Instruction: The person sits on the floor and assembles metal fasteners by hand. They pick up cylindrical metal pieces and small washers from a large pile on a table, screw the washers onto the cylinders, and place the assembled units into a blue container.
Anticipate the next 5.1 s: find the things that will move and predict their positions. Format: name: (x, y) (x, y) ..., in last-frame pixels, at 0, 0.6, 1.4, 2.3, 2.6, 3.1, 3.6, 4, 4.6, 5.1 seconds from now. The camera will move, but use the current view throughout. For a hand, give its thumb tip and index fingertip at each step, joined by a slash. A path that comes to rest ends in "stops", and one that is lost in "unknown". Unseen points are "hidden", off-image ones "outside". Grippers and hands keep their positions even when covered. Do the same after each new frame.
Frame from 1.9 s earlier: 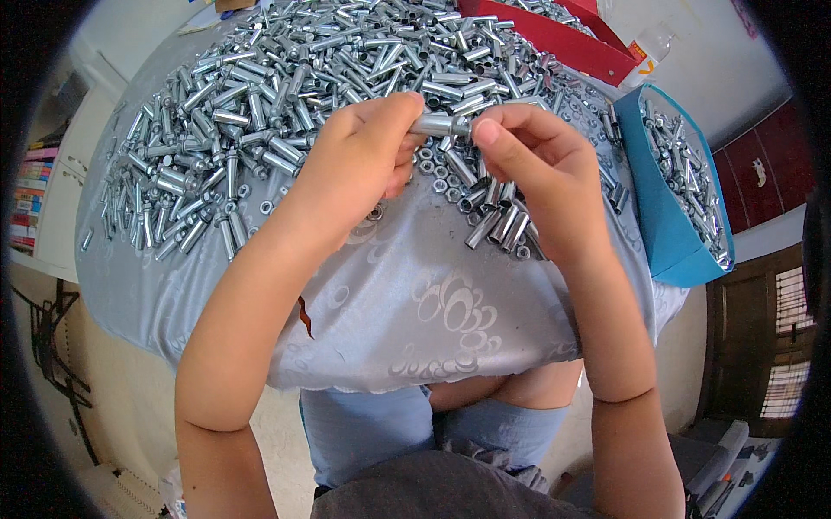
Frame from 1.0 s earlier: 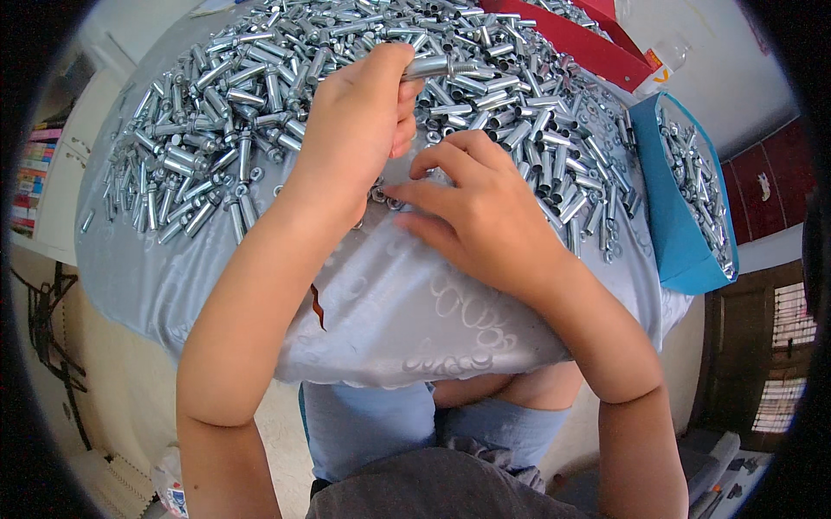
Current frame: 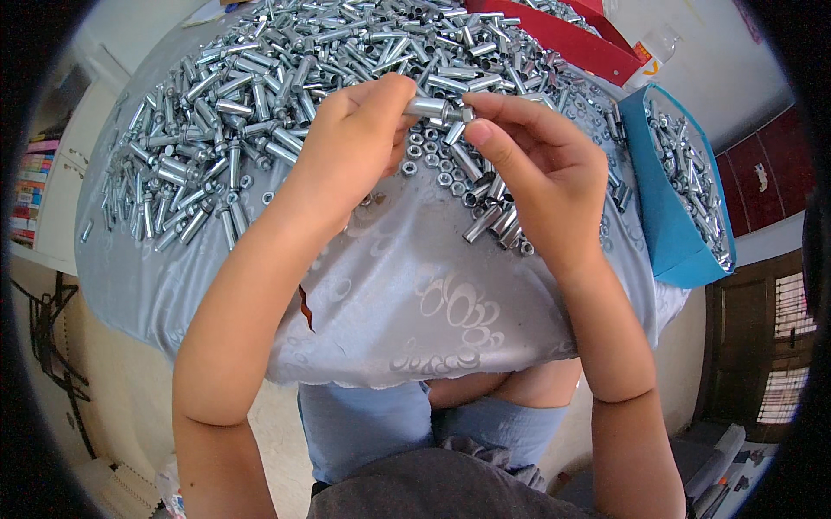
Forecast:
silver sleeve anchor bolt: (430, 109) (436, 118) (437, 124) (438, 125) (437, 124) (439, 130) (447, 133) (445, 121) (461, 131) (450, 298)
small silver hex nut: (467, 114) (479, 123) (468, 131) (469, 134) (467, 135) (464, 140) (473, 139) (472, 126) (487, 138) (451, 314)
left hand: (416, 78)/(392, 127) (416, 96)/(396, 137) (427, 96)/(401, 141) (427, 96)/(393, 142) (431, 97)/(397, 143) (429, 97)/(397, 145) (439, 99)/(406, 151) (436, 91)/(403, 142) (437, 87)/(424, 150) (462, 269)/(394, 274)
right hand: (473, 133)/(474, 101) (472, 145)/(482, 157) (472, 162)/(490, 140) (474, 153)/(492, 113) (471, 159)/(498, 119) (470, 154)/(487, 128) (471, 153)/(485, 140) (471, 168)/(483, 140) (475, 153)/(486, 193) (629, 78)/(576, 91)

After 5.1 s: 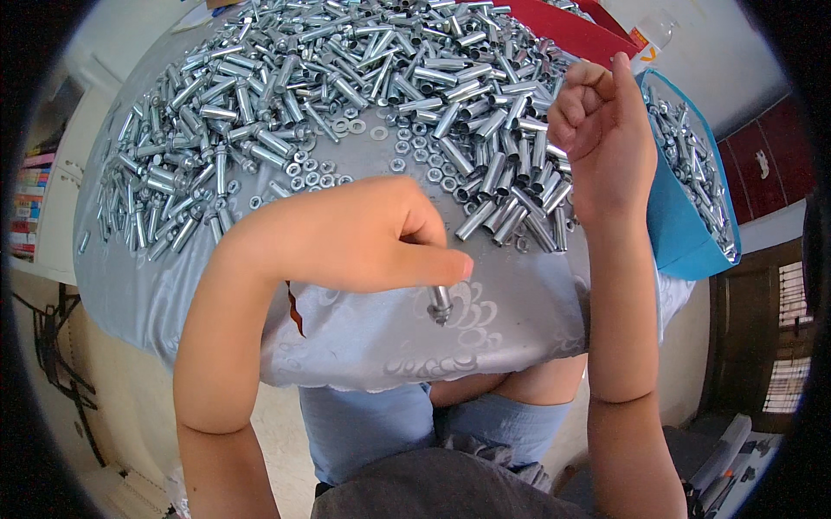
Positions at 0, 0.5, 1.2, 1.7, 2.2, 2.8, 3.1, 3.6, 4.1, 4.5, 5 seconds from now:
hollow silver metal sleeve: hidden hidden (419, 103) (413, 105) (408, 94) (410, 94) (399, 97) (406, 98) (417, 115) (436, 136) (418, 86)
thin silver threaded bolt: hidden hidden hidden hidden (479, 91) (514, 100) (436, 131) (465, 100) (471, 105) (454, 139) (455, 95)
left hand: (452, 269)/(381, 277) (232, 61)/(245, 75) (396, 125)/(401, 106) (395, 119)/(394, 103) (392, 105)/(387, 87) (378, 69)/(396, 65) (368, 67)/(367, 48) (416, 105)/(407, 49) (429, 127)/(432, 78) (443, 150)/(447, 94) (408, 85)/(402, 70)
right hand: (624, 60)/(567, 76) (599, 61)/(564, 80) (588, 62)/(563, 81) (611, 60)/(590, 66) (498, 89)/(498, 92) (532, 80)/(504, 59) (466, 152)/(463, 92) (488, 120)/(489, 79) (498, 117)/(494, 86) (476, 142)/(467, 89) (496, 109)/(495, 77)

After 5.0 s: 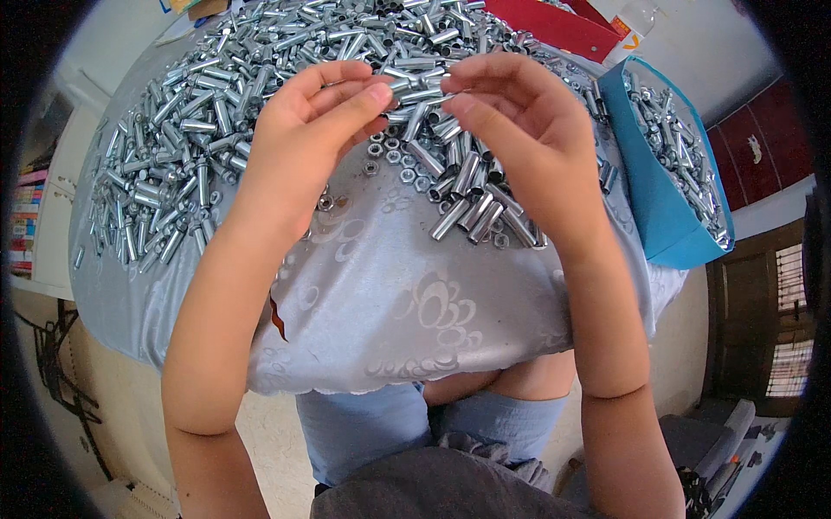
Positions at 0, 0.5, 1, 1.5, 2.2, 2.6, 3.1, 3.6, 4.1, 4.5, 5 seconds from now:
hollow silver metal sleeve: (387, 88) (406, 102) (391, 81) (403, 109) (363, 118) hidden hidden hidden (383, 102) (383, 108) (357, 114)
thin silver threaded bolt: (422, 95) (401, 121) (395, 89) (407, 111) (372, 118) (313, 51) (336, 65) (361, 82) (387, 100) (388, 108) (363, 114)
small flat metal washer: hidden hidden hidden hidden hidden (338, 139) (338, 135) (358, 117) (385, 95) (383, 111) (369, 113)
left hand: (375, 88)/(371, 73) (404, 109)/(417, 73) (371, 74)/(379, 44) (374, 89)/(384, 87) (411, 106)/(420, 112) (302, 41)/(314, 57) (290, 48)/(310, 63) (311, 52)/(314, 79) (382, 90)/(364, 120) (380, 95)/(375, 120) (371, 89)/(353, 120)
right hand: (461, 106)/(460, 74) (442, 126)/(431, 97) (415, 160)/(423, 121) (429, 125)/(440, 105) (436, 119)/(446, 92) (424, 157)/(424, 137) (367, 147)/(357, 131) (365, 132)/(361, 112) (409, 97)/(414, 92) (406, 98)/(401, 94) (393, 110)/(404, 99)

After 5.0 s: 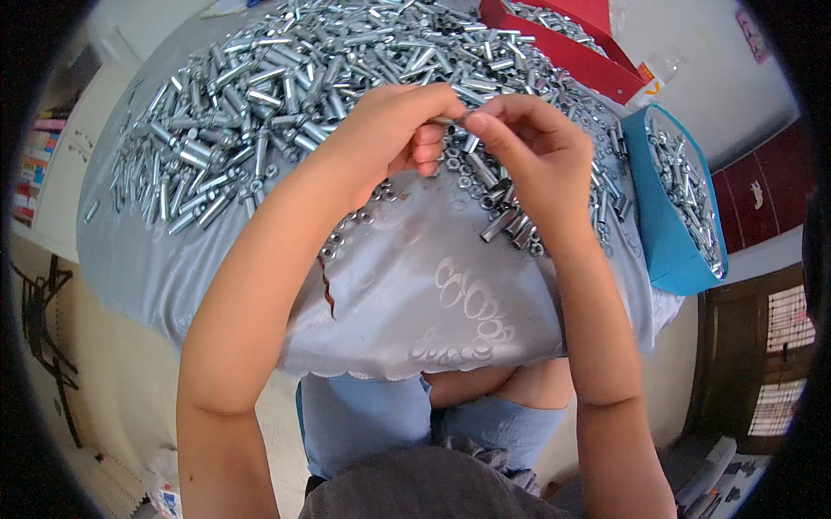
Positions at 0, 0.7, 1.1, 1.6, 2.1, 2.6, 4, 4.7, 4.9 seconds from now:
hollow silver metal sleeve: (441, 119) (356, 42) (301, 3) (224, 25) hidden hidden (244, 21) hidden hidden
thin silver threaded bolt: (448, 121) (359, 45) (300, 6) (228, 34) hidden hidden (244, 24) hidden hidden
small flat metal washer: (464, 121) (485, 108) hidden hidden hidden hidden hidden hidden hidden
left hand: (457, 100)/(439, 124) (468, 80)/(477, 110) outside/(309, 0) (213, 4)/(224, 3) outside outside (249, 6)/(267, 3) outside outside
right hand: (474, 122)/(481, 115) (481, 113)/(480, 99) (480, 122)/(475, 116) (434, 180)/(431, 153) (393, 246)/(385, 189) (286, 227)/(293, 160) (476, 394)/(482, 373) (422, 416)/(418, 402) (406, 419)/(401, 405)

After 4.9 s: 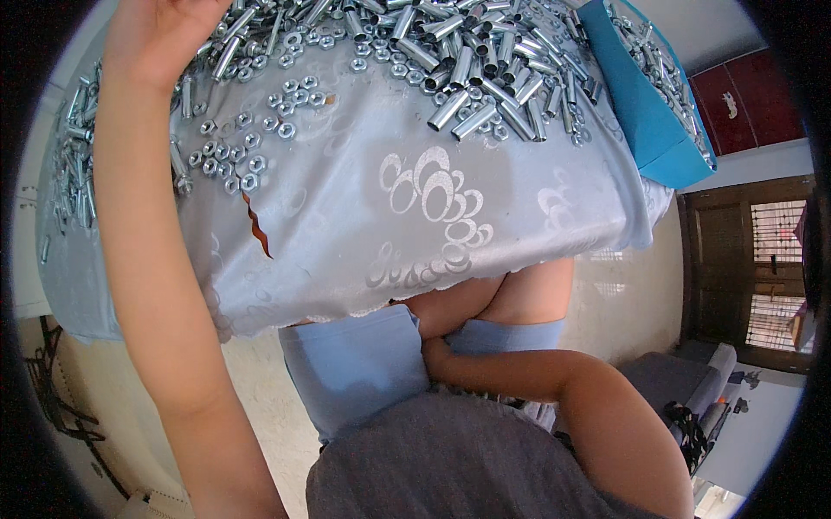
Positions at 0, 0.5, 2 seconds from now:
right hand: (402, 358)/(393, 344) (404, 355)/(395, 343) outside

